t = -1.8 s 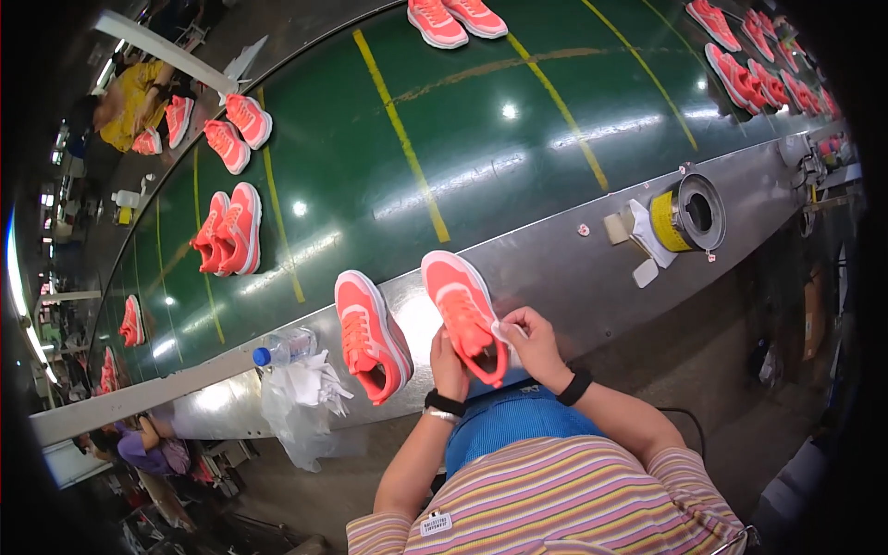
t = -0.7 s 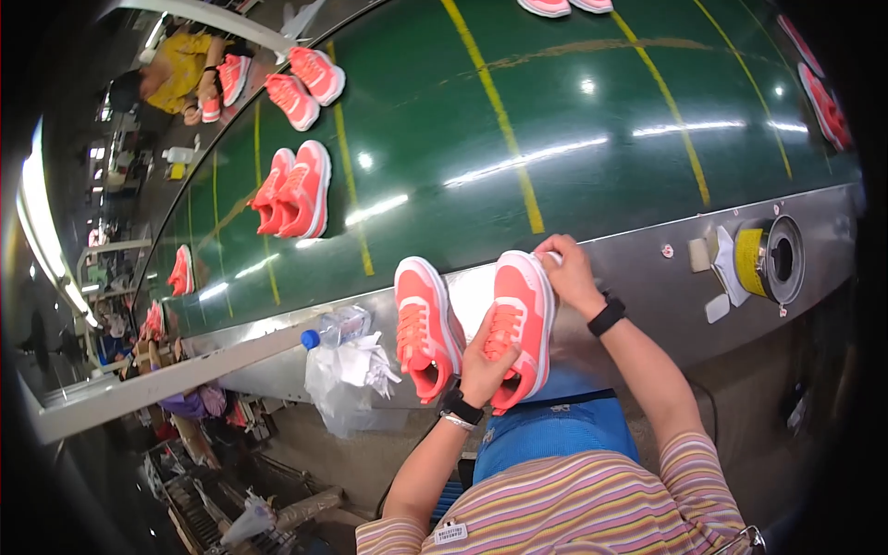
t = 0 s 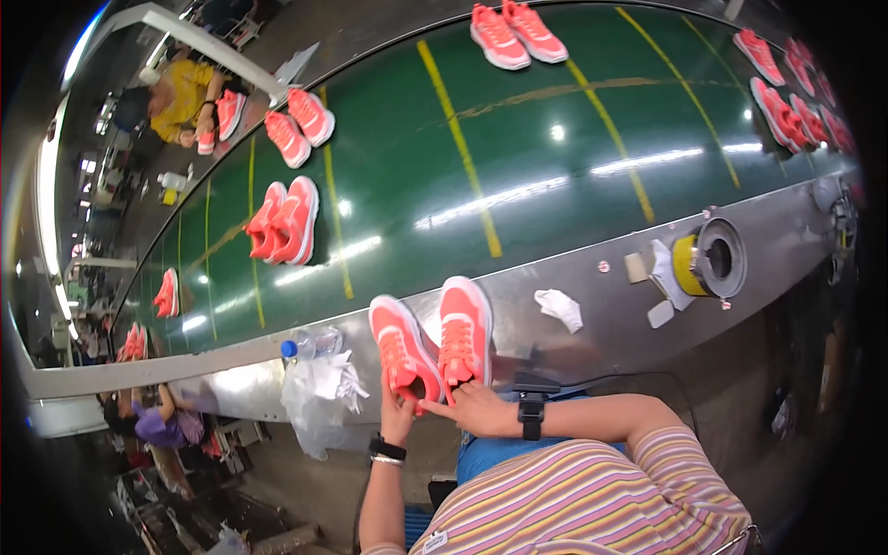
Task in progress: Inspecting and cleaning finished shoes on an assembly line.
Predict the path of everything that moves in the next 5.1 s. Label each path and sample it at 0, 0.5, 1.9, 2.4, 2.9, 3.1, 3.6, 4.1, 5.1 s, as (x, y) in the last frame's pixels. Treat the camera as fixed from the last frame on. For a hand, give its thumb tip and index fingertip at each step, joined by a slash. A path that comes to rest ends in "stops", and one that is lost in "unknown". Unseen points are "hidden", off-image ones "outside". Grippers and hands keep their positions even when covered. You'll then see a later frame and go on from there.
coral sneaker with white sole: (465, 333) (567, 188) (656, 146) stops
coral sneaker with white sole: (404, 351) (499, 254) (599, 146) stops
coral sneaker with white sole: (266, 221) (266, 221) (391, 351) (402, 361) (403, 370) (403, 366) (402, 364) (384, 363) (384, 360)
coral sneaker with white sole: (294, 221) (294, 221) (464, 338) (472, 342) (463, 363) (463, 363) (471, 363) (467, 365) (440, 356)
left hand: (412, 398)/(393, 368) (403, 362)/(390, 337) (450, 410)/(447, 393) (422, 382)/(407, 362) (409, 381)/(412, 362) (406, 375)/(412, 357) (399, 371)/(408, 356) (402, 377)/(377, 341) (414, 392)/(376, 356)
right hand: (461, 418)/(424, 403) (547, 291)/(543, 258) (510, 380)/(508, 346) (489, 363)/(503, 333) (495, 365)/(490, 351) (495, 372)/(491, 353) (510, 374)/(506, 353) (505, 379)/(516, 338) (479, 385)/(493, 351)

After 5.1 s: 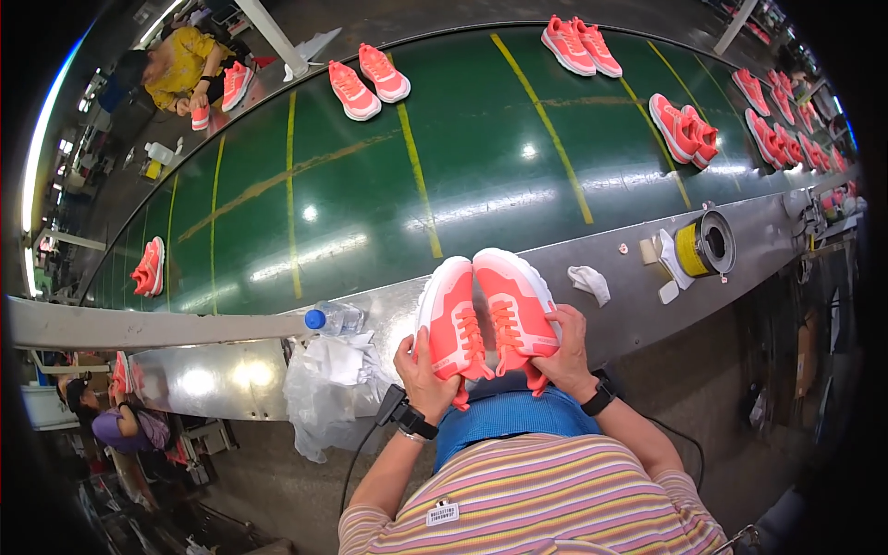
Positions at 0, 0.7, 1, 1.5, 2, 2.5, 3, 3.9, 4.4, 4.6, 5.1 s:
coral sneaker with white sole: (451, 323) (466, 324) (462, 329) (455, 330) (444, 303) (446, 280) (460, 302) (463, 310) (460, 314) (458, 316) (451, 331)
coral sneaker with white sole: (518, 312) (516, 316) (520, 316) (535, 309) (530, 277) (509, 264) (510, 289) (532, 302) (532, 304) (533, 308) (541, 325)
left hand: (458, 370)/(423, 328) (477, 371)/(456, 328) (436, 338)/(429, 322) (422, 318)/(439, 327) (409, 294)/(438, 289) (426, 285)/(446, 274) (434, 310)/(454, 304) (452, 358)/(453, 326) (451, 360)/(449, 337) (452, 357)/(448, 334) (446, 360)/(416, 324)
right hand: (531, 353)/(550, 315) (526, 362)/(535, 324) (542, 325)/(553, 294) (555, 291)/(543, 285) (561, 255)/(533, 256) (537, 255)/(506, 248) (541, 283)/(520, 283) (557, 319)/(538, 307) (563, 328)/(542, 317) (558, 328)/(546, 312) (561, 342)/(565, 311)

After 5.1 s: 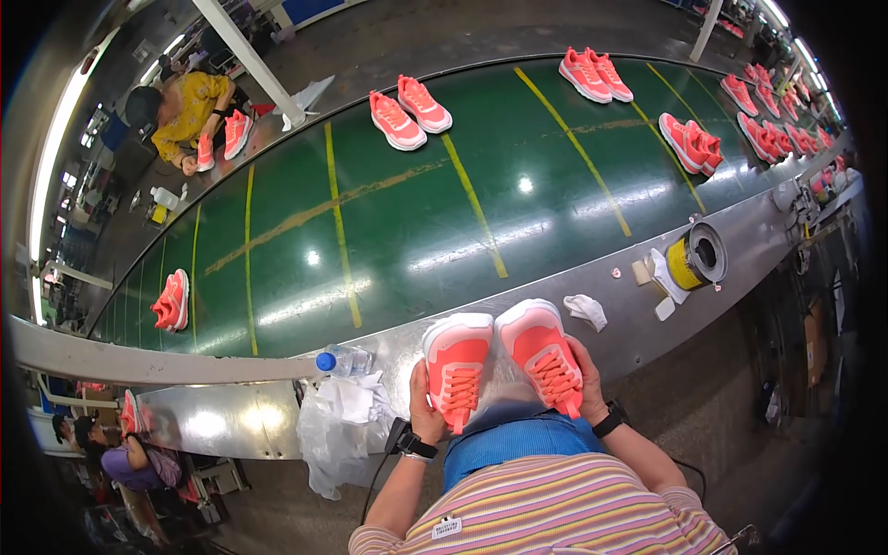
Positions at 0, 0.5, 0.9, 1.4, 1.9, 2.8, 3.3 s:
coral sneaker with white sole: (457, 366) (444, 371) (462, 378) (474, 378) (468, 357) (468, 339) (557, 195)
coral sneaker with white sole: (541, 354) (537, 360) (539, 374) (538, 370) (538, 343) (517, 327) (585, 177)
left hand: (454, 394)/(423, 362) (432, 382)/(432, 360) (444, 373)/(460, 355) (462, 374)/(476, 357) (463, 376)/(480, 365) (481, 382)/(473, 367) (523, 360)/(518, 350)
right hand: (561, 368)/(563, 339) (563, 371)/(557, 340) (550, 366)/(532, 355) (544, 361)/(525, 348) (542, 362)/(527, 355) (498, 399)/(496, 381) (567, 220)/(562, 207)

